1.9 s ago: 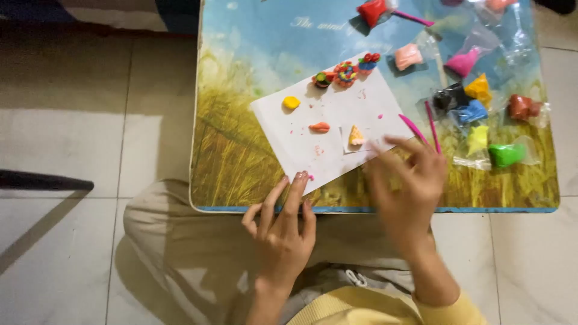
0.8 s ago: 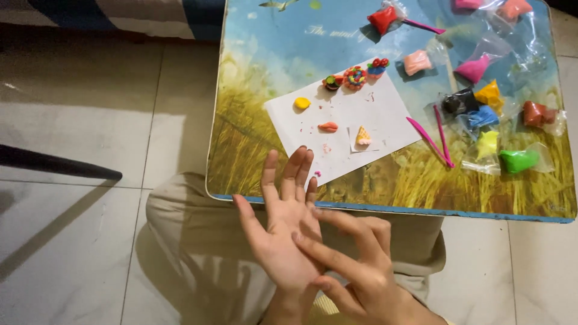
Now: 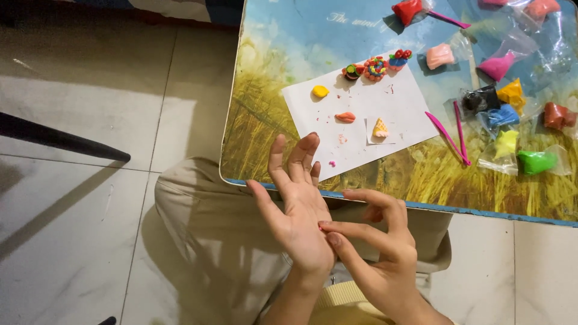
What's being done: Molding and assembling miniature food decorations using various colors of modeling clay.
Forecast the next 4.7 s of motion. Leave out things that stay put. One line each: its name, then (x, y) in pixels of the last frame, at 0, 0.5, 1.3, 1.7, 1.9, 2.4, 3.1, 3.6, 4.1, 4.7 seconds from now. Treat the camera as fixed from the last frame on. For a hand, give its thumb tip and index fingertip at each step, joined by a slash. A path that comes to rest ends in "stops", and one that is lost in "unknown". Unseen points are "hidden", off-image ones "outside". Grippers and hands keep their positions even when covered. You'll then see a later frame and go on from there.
left hand: (254, 186)/(289, 131) (264, 183)/(289, 130) (310, 170)/(306, 138) (329, 178)/(304, 155) (330, 180)/(314, 159) (337, 187)/(323, 169) (340, 193)/(331, 174) (340, 192)/(332, 173) (338, 191)/(330, 173) (341, 195)/(333, 175)
right hand: (331, 238)/(323, 226) (330, 247)/(323, 226) (336, 194)/(338, 184) (336, 166)/(337, 158) (337, 164)/(336, 158) (341, 161)/(336, 155) (357, 167)/(347, 156) (352, 170)/(344, 160) (351, 174)/(343, 162) (358, 180)/(349, 169)

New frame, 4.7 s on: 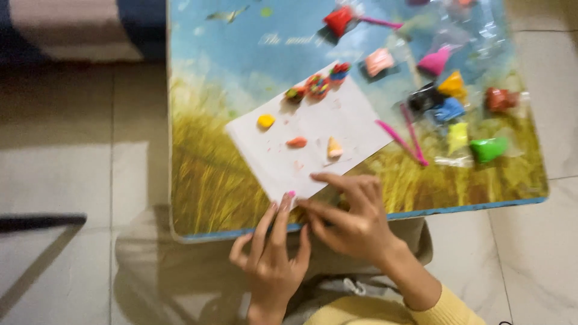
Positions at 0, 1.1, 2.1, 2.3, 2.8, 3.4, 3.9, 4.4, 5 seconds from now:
bag of magenta clay: (436, 60) (458, 45) (425, 241) (427, 240) (434, 238) (441, 236) (475, 168) (453, 109) (433, 56)
left hand: (302, 223)/(286, 209) (312, 229)/(287, 221) (452, 252)/(437, 219) (459, 247)/(477, 235) (465, 245)/(479, 229) (467, 233)/(508, 218) (489, 175)/(490, 121) (437, 75)/(454, 25) (311, 128)/(366, 83)
right hand: (313, 209)/(300, 201) (478, 32)/(481, 24) (462, 239)/(445, 230) (452, 245)/(441, 230) (452, 239)/(447, 232) (463, 232)/(454, 224) (528, 175)/(526, 166) (569, 105)/(538, 116) (399, 260)/(377, 184)

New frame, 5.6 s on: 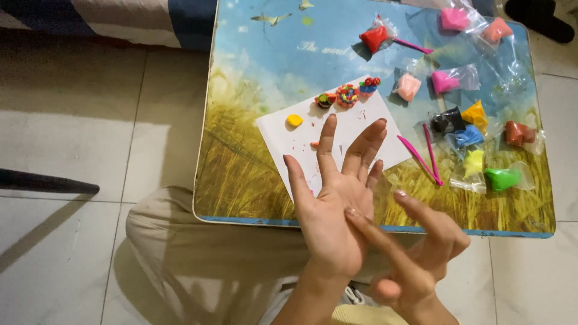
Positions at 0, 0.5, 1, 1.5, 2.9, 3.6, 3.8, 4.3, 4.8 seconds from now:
left hand: (289, 159)/(341, 109) (280, 165)/(330, 113) (272, 178)/(311, 120) (255, 196)/(274, 155) (286, 203)/(269, 181) (294, 204)/(273, 183) (307, 205)/(294, 185) (330, 200)/(316, 176) (378, 201)/(372, 179)
right hand: (380, 295)/(354, 215) (400, 285)/(351, 232) (344, 242)/(343, 229) (330, 202)/(333, 193) (321, 194)/(318, 178) (321, 197)/(325, 182) (329, 199)/(330, 184) (499, 123)/(509, 111) (501, 66)/(506, 76)

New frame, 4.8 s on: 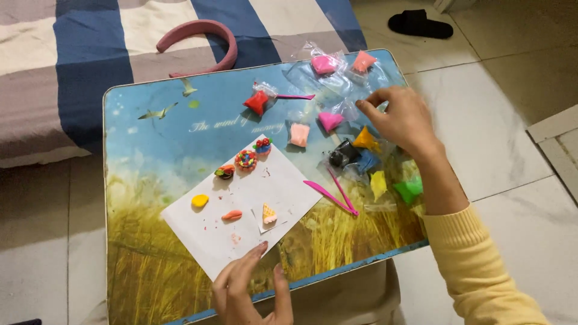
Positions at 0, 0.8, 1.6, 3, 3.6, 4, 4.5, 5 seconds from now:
left hand: (281, 272)/(260, 257) (227, 309)/(203, 294) (237, 301)/(212, 288) (295, 312)/(293, 303) outside outside (193, 220)/(178, 198) (194, 217)/(178, 199)
right hand: (360, 106)/(370, 111) (244, 300)/(230, 281) (232, 299)/(223, 278) (413, 150)/(412, 143) (395, 219)/(386, 210) (397, 213)/(385, 205) (374, 224)/(376, 222) (229, 228)/(215, 214)

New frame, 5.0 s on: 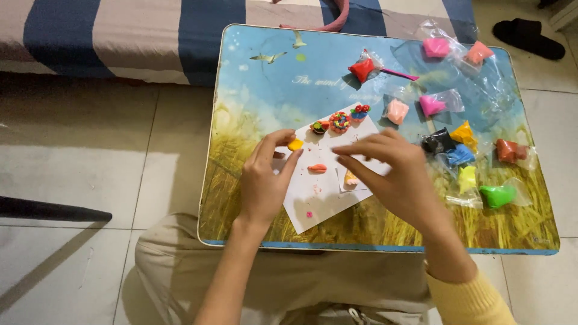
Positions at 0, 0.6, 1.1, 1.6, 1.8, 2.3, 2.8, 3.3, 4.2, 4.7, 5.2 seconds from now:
yellow clay lump: (295, 144) (304, 146) (295, 147) (290, 153) stops
left hand: (300, 152)/(293, 132) (306, 153)/(301, 133) (304, 151)/(298, 126) (270, 154)/(286, 125) (261, 172)/(307, 136) (254, 183)/(298, 151) (256, 189)/(300, 155) (252, 193)/(299, 158) (197, 223)/(224, 178) (207, 218)/(228, 185) (208, 217)/(230, 185)
right hand: (340, 166)/(334, 150) (315, 143)/(313, 137) (325, 137)/(325, 133) (332, 183)/(328, 184) (311, 232)/(306, 221) (316, 263)/(310, 247) (316, 289)/(308, 249) (336, 277)/(318, 254) (318, 215)/(312, 206) (316, 213)/(305, 207) (319, 213)/(307, 206)

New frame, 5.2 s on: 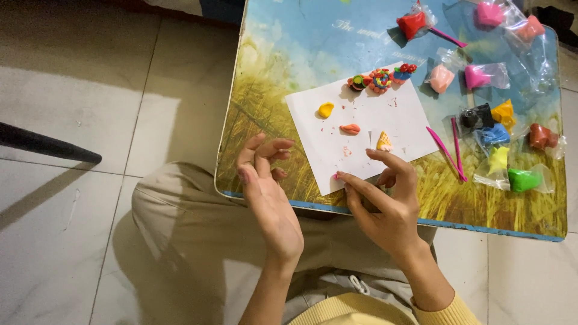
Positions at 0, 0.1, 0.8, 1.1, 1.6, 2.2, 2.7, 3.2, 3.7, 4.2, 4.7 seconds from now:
left hand: (242, 168)/(264, 136) (243, 168)/(263, 136) (242, 168)/(263, 135) (245, 167)/(264, 136) (247, 168)/(263, 138) (336, 194)/(326, 163) (337, 194)/(339, 170) (337, 196)/(336, 171) (336, 198)/(329, 168) (329, 198)/(322, 169) (326, 199)/(317, 169)
right hand: (352, 181)/(342, 172) (351, 180)/(340, 172) (350, 181)/(338, 174) (353, 181)/(342, 168) (346, 188)/(338, 175) (367, 191)/(366, 170) (365, 197)/(362, 174) (364, 195)/(363, 174) (347, 193)/(345, 180) (337, 192)/(338, 178) (339, 192)/(337, 179)

